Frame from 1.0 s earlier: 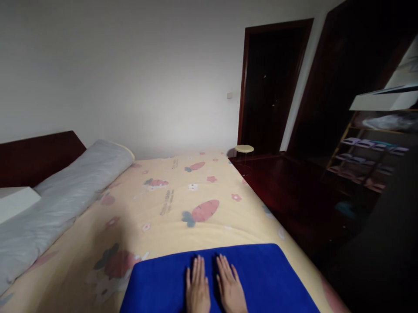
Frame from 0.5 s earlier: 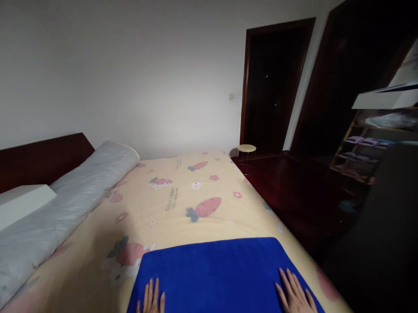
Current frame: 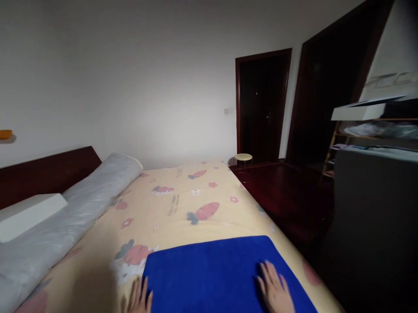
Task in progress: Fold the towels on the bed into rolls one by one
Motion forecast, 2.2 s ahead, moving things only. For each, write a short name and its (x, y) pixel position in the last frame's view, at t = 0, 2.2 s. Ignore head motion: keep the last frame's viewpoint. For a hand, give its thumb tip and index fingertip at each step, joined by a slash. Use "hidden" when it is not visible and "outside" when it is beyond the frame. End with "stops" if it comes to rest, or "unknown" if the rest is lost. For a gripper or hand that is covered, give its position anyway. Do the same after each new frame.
left hand: (150, 291)/(147, 274) (162, 299)/(159, 280)
right hand: (255, 278)/(258, 263) (249, 284)/(247, 267)

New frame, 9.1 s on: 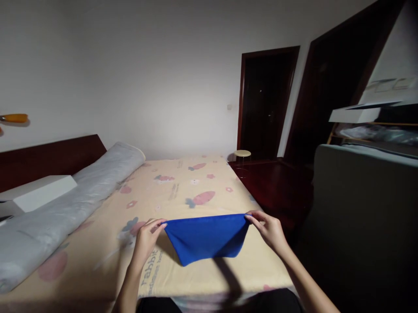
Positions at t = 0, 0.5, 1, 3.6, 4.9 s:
blue towel: (208, 237) (207, 253) (207, 246) (206, 242) (206, 247)
left hand: (167, 223)/(167, 222) (164, 226)/(162, 228) (163, 227)/(161, 228) (177, 276)/(184, 277) (179, 285)/(185, 284)

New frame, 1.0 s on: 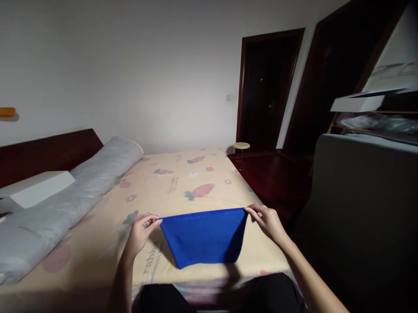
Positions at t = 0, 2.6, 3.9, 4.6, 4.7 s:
left hand: (161, 220)/(160, 221) (178, 264)/(184, 265) (179, 273)/(185, 272) (181, 275)/(188, 273) (181, 276)/(188, 274)

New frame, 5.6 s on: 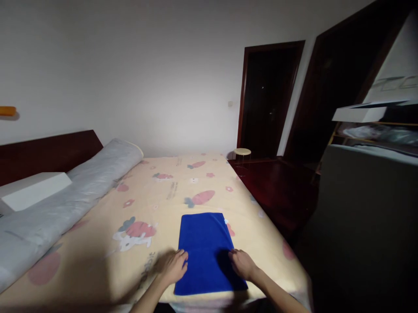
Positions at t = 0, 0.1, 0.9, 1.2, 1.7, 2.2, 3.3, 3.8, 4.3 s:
left hand: (185, 262)/(189, 261) (187, 257)/(194, 250) (200, 271)/(198, 255) (195, 273)/(193, 258) (203, 258)/(205, 244) unknown
right hand: (234, 263)/(229, 259) (227, 258)/(220, 252) (215, 269)/(217, 254) (227, 273)/(230, 258) (207, 258)/(204, 245) (215, 249)/(214, 237) (215, 224)/(217, 215) (207, 223)/(205, 214) (217, 223)/(220, 214)

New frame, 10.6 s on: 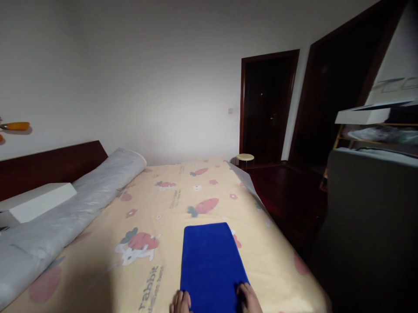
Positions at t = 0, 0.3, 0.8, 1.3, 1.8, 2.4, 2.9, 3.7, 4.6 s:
right hand: (245, 306)/(235, 293) (238, 302)/(227, 282) (226, 303)/(218, 283) (237, 299)/(234, 277) (227, 286)/(225, 270) (212, 278)/(208, 264) (216, 268)/(211, 256) (223, 233)/(225, 225) (229, 290)/(219, 275)

